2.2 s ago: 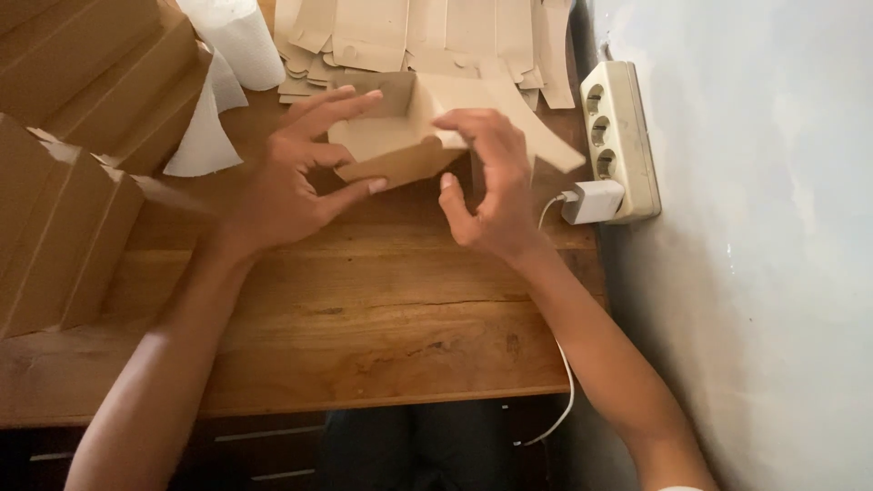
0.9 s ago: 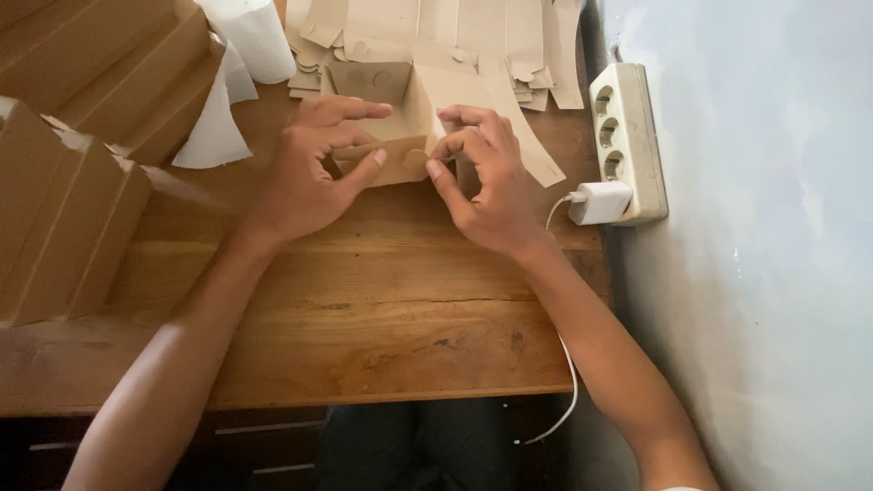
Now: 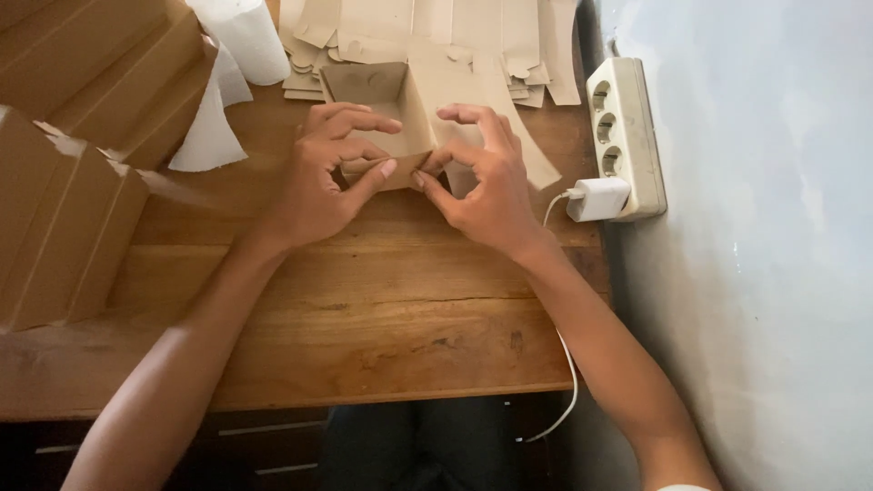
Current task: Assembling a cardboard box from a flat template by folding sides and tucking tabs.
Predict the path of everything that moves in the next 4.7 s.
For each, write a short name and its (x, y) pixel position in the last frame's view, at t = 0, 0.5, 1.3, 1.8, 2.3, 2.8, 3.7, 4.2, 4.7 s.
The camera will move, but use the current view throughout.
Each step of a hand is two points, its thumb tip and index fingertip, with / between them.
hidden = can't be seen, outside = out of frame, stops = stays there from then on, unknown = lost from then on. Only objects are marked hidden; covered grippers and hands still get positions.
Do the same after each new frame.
small brown cardboard box: (413, 120) (413, 125) (418, 128) (419, 129) (421, 134) (418, 109) (396, 99) (355, 156) (338, 132)
left hand: (392, 164)/(391, 173) (397, 178)/(394, 173) (396, 184)/(394, 184) (402, 186)/(395, 187) (399, 199)/(391, 193) (389, 160)/(380, 166) (443, 209)/(426, 169) (430, 201)/(422, 167) (408, 182)/(404, 164)
right hand: (416, 176)/(429, 176) (412, 183)/(425, 183) (408, 191)/(429, 192) (411, 196)/(438, 201) (407, 206)/(416, 199) (415, 173)/(427, 124) (484, 122)/(482, 117) (434, 157)/(435, 120) (440, 149)/(427, 148)

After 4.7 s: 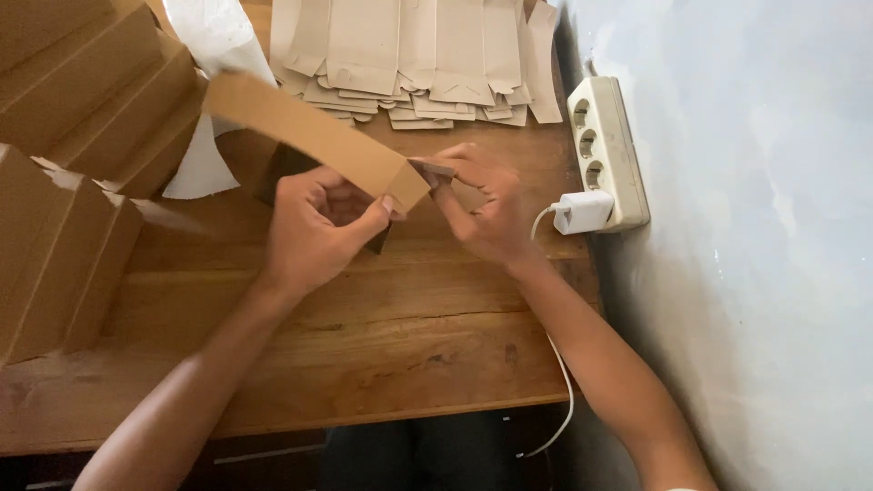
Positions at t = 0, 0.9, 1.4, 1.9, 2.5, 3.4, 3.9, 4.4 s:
small brown cardboard box: (327, 157) (325, 157) (319, 158) (316, 160) (315, 163) (315, 160) (319, 157) (363, 150)
left hand: (397, 202)/(392, 185) (386, 180)/(379, 184) (390, 183)/(387, 183) (397, 186)/(398, 183) (400, 189)/(399, 184) (400, 193)/(400, 184) (394, 188)/(395, 182) (410, 204)/(399, 189)
right hand: (426, 170)/(413, 170) (445, 162)/(440, 156) (422, 171)/(419, 164) (415, 180)/(417, 174) (420, 176)/(425, 175) (411, 185)/(413, 179) (403, 198)/(416, 166) (405, 202)/(458, 183)

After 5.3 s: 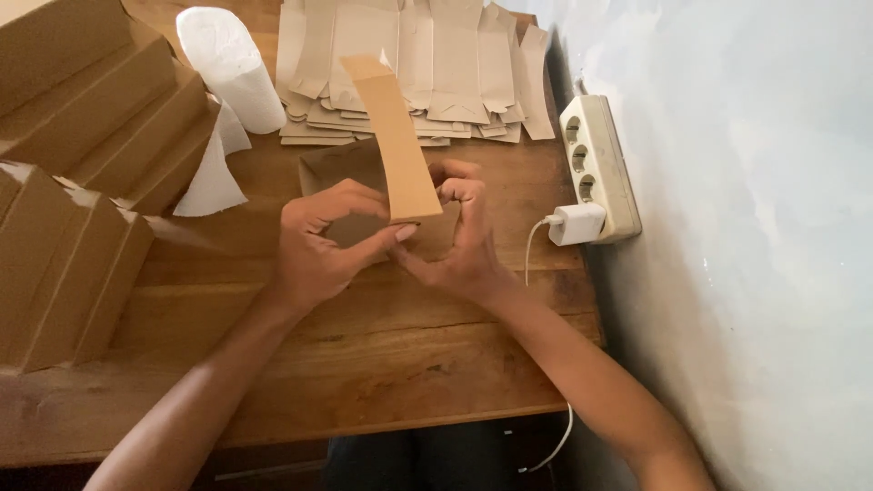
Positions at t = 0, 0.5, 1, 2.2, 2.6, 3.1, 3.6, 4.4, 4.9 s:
small brown cardboard box: (389, 175) (379, 174) (428, 186) (463, 181) (450, 174) (447, 179) (449, 178) (450, 181) (444, 192)
left hand: (408, 225)/(397, 225) (411, 221)/(407, 225) (352, 179)/(281, 112) (391, 212)/(394, 190) (394, 213)/(383, 211) (391, 209)/(385, 209) (389, 209)/(386, 206) (394, 206)/(391, 199) (378, 195)/(370, 181)
right hand: (392, 228)/(444, 206) (396, 232)/(439, 195) (506, 166)/(498, 119) (408, 219)/(422, 213) (425, 189)/(427, 196) (412, 208)/(418, 203) (408, 210)/(410, 206) (404, 212)/(409, 206) (399, 214)/(385, 199)

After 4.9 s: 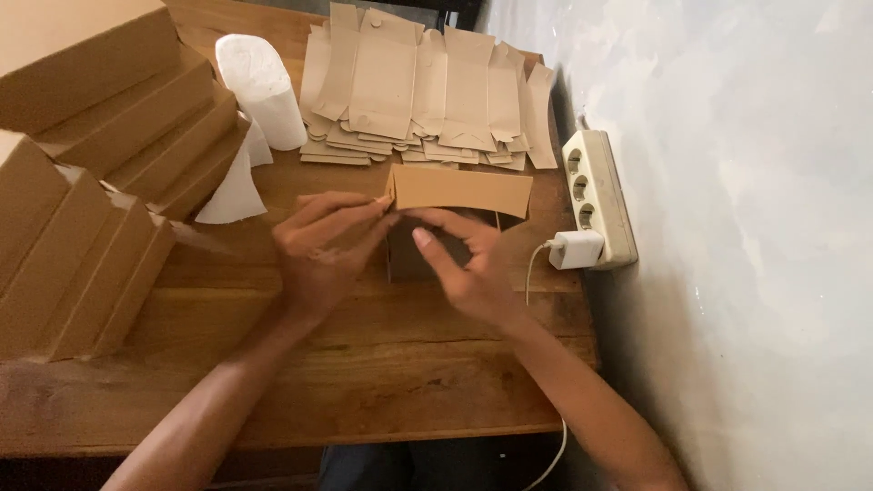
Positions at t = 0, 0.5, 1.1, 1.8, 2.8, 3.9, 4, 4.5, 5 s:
small brown cardboard box: (453, 213) (394, 217) (391, 235) (399, 250) (399, 298) (356, 280) (348, 273) (335, 259) (303, 295)
left hand: (392, 212)/(386, 199) (332, 169)/(335, 166) (328, 190)/(326, 182) (405, 221)/(337, 153) (381, 236)/(362, 195) (409, 366)/(254, 335) (402, 365)/(230, 332) (387, 354)/(262, 307) (372, 349)/(261, 286)
right hand: (411, 231)/(398, 216) (432, 235)/(442, 177) (461, 200)/(450, 185) (446, 170)/(457, 186) (450, 193)/(426, 193) (433, 227)/(420, 192) (430, 227)/(419, 189) (412, 243)/(414, 184) (371, 319)/(354, 257)

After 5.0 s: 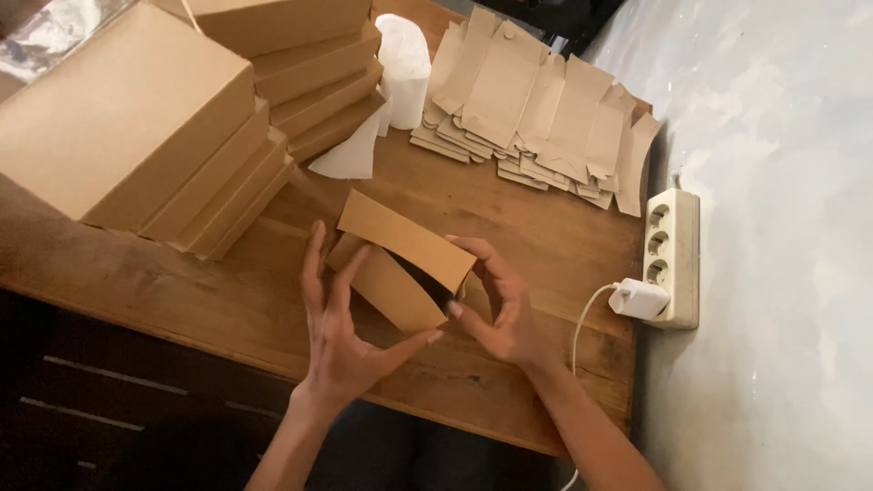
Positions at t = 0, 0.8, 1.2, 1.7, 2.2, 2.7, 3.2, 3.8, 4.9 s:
small brown cardboard box: (402, 262) (426, 272) (426, 272) (422, 259) (427, 262) (425, 262) (347, 217) (307, 203) (307, 203)
left hand: (438, 328)/(366, 242) (349, 309)/(322, 288) (440, 351)/(422, 205) (455, 315)/(424, 217) (447, 291)/(428, 216) (440, 293)/(438, 222) (369, 240)/(338, 220) (397, 234)/(391, 224) (587, 164)/(592, 151)
right hand: (449, 301)/(449, 241) (504, 319)/(457, 267) (414, 324)/(465, 217) (423, 293)/(433, 224) (432, 286)/(437, 225) (426, 296)/(440, 231) (440, 266)/(469, 244) (466, 272)/(499, 286) (498, 247)/(531, 263)

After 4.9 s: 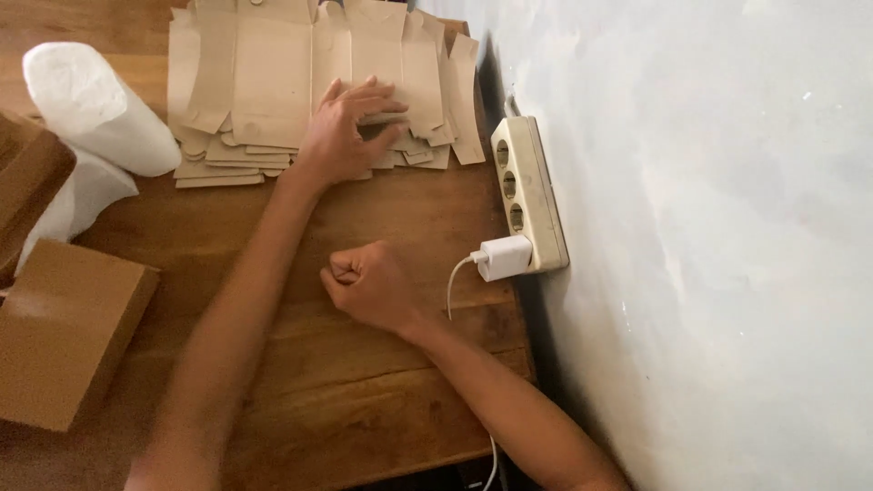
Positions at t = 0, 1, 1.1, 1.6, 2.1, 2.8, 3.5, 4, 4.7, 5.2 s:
small brown cardboard box: (65, 331) (65, 331) (65, 331) (65, 331) (65, 331) (65, 331) (65, 331) (34, 332) outside outside
flat cardboard box template: (331, 71) outside (293, 250) (359, 360) (301, 390) (291, 378) (293, 377) (293, 377) (278, 383) (285, 382)
left hand: (403, 129)/(405, 110) (226, 40)/(231, 3) (373, 240)/(462, 239) (413, 461)/(417, 428) (342, 454)/(269, 375) (275, 434)/(226, 358) (205, 411)/(152, 364) (75, 385)/(61, 362) (270, 400)/(244, 350) (284, 398)/(261, 335)
right hand: (331, 270)/(366, 279) (342, 223)/(360, 259) (392, 220)/(400, 248) (505, 348)/(490, 319) (416, 347)/(413, 301) (307, 398)/(319, 329) (303, 401)/(317, 332) (299, 402)/(313, 335) (277, 398)/(287, 330) (339, 371)/(346, 308)

